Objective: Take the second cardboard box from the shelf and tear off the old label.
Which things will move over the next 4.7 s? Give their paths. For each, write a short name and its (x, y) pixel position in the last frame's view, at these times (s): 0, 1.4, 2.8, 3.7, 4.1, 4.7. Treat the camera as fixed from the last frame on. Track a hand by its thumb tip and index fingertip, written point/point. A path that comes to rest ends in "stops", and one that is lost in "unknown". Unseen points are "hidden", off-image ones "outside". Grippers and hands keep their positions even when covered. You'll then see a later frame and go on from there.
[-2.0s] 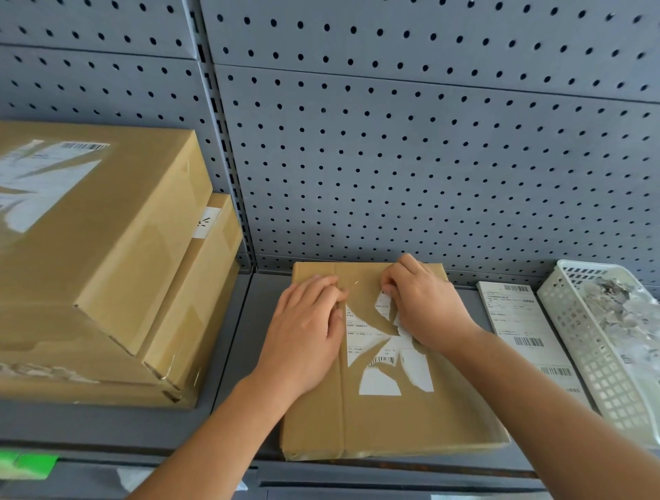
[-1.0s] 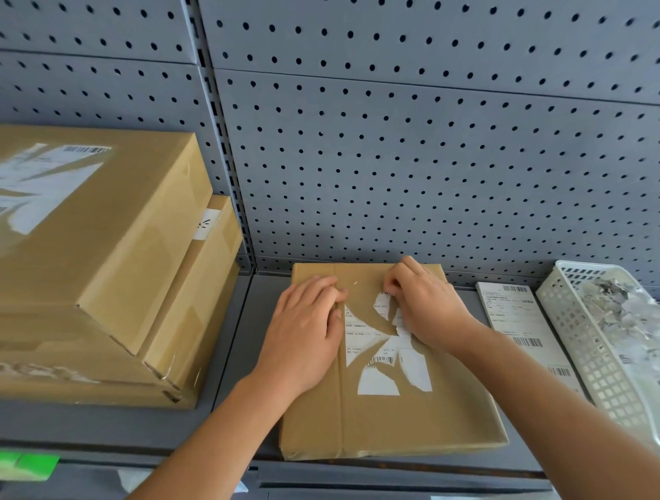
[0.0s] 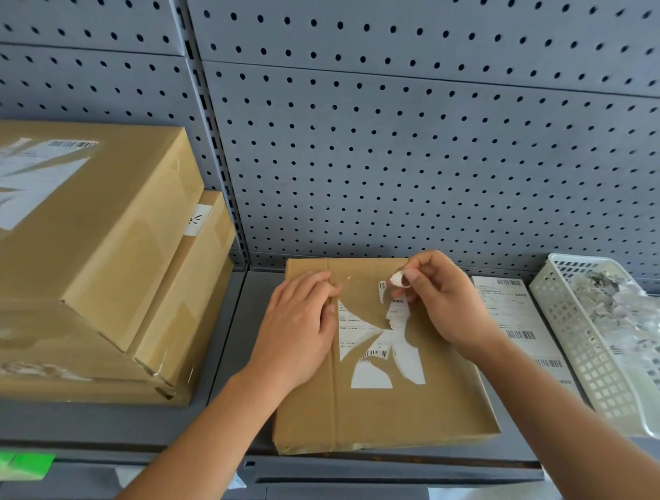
small white label scrap: (398, 279) hidden (631, 291) hidden hidden hidden
right hand: (411, 272)/(406, 277) (577, 301)/(574, 294) (617, 276)/(604, 270) (415, 284)/(400, 285) (396, 276)/(382, 283) (397, 278)/(388, 282)

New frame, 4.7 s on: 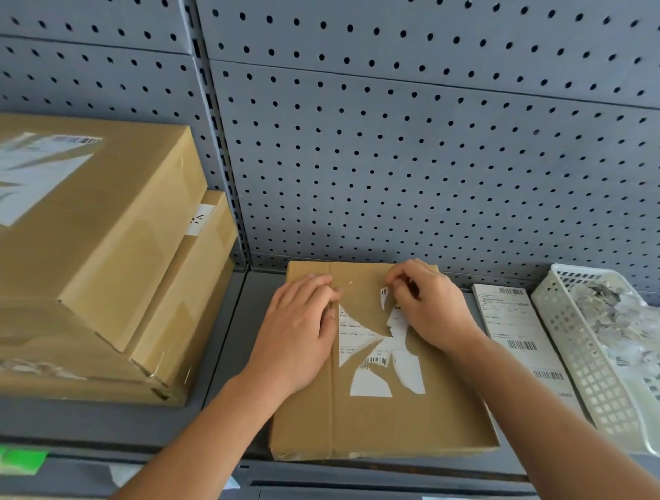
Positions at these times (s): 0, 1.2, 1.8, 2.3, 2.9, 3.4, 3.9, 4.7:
thin white label sliver: (384, 298) (384, 301) (445, 290) (550, 312) outside outside hidden hidden
right hand: (399, 284)/(389, 287) (399, 285)/(395, 293) (455, 289)/(453, 279) (627, 314)/(621, 311) (653, 330)/(643, 321) outside/(643, 309) (554, 267)/(542, 266) (399, 281)/(386, 284)

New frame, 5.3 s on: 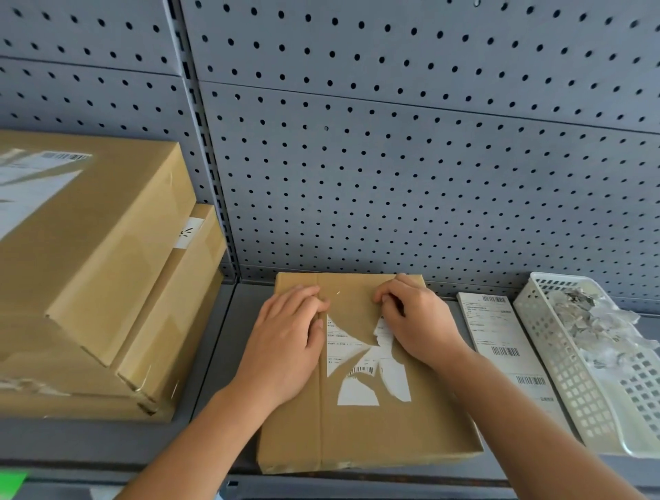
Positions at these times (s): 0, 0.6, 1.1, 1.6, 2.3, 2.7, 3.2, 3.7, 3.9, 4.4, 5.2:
right hand: (388, 295)/(376, 301) (382, 302)/(379, 304) (388, 298)/(383, 301) (391, 297)/(387, 298) (415, 299)/(403, 305) (404, 303)/(393, 309) (404, 308)/(392, 316) stops

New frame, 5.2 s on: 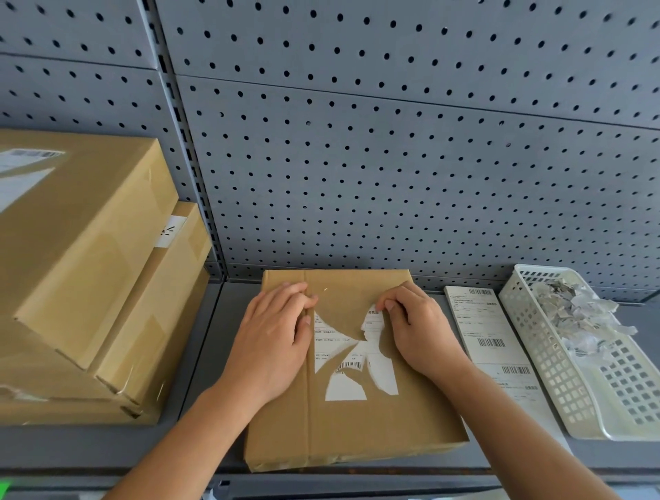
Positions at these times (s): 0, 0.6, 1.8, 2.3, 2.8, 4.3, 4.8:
right hand: (393, 301)/(380, 309) (390, 303)/(377, 310) (392, 303)/(379, 312) (386, 307)/(379, 306) (389, 306)/(379, 298) (385, 328)/(364, 326) (380, 333)/(370, 337)

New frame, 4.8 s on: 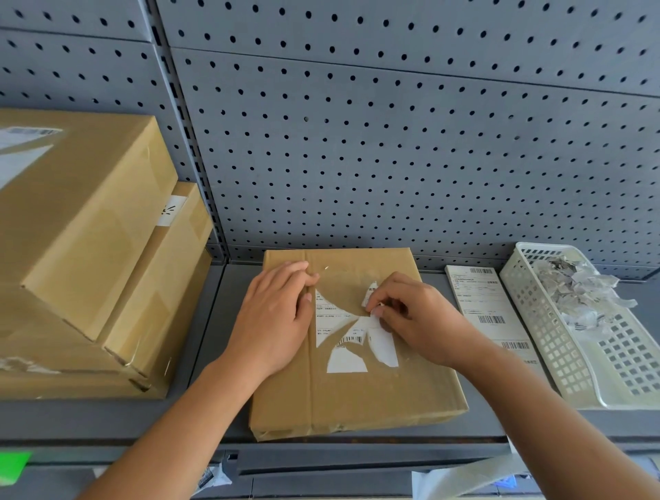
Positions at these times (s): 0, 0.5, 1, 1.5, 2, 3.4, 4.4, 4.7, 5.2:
white label corner scrap: (371, 295) (405, 288) (464, 271) (558, 274) (601, 290) hidden hidden hidden hidden
right hand: (381, 309)/(371, 313) (405, 283)/(395, 285) (472, 268)/(451, 257) (560, 281)/(557, 280) (604, 291)/(582, 287) (518, 267)/(499, 264) (331, 288)/(319, 289) (327, 286)/(317, 290) (331, 290)/(320, 294)

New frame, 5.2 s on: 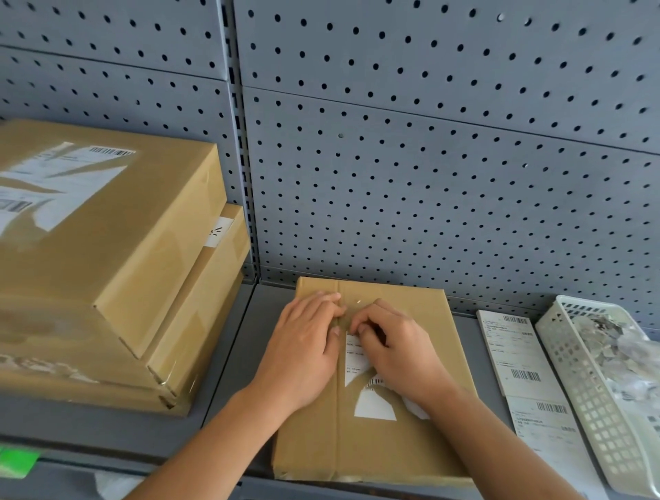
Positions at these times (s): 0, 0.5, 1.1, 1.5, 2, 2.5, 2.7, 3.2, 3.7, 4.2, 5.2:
triangular white label scrap: (355, 358) (357, 358) (364, 364) (433, 326) (460, 329) (437, 323) (448, 332) (463, 325) (547, 317) (641, 347) hidden
right hand: (362, 326)/(351, 330) (367, 332)/(362, 338) (377, 344)/(372, 347) (442, 316)/(435, 314) (437, 328)/(438, 317) (440, 318)/(429, 317) (432, 325)/(435, 328) (474, 327)/(467, 316) (551, 336)/(549, 311) outside/(654, 345) (581, 312)/(569, 303)

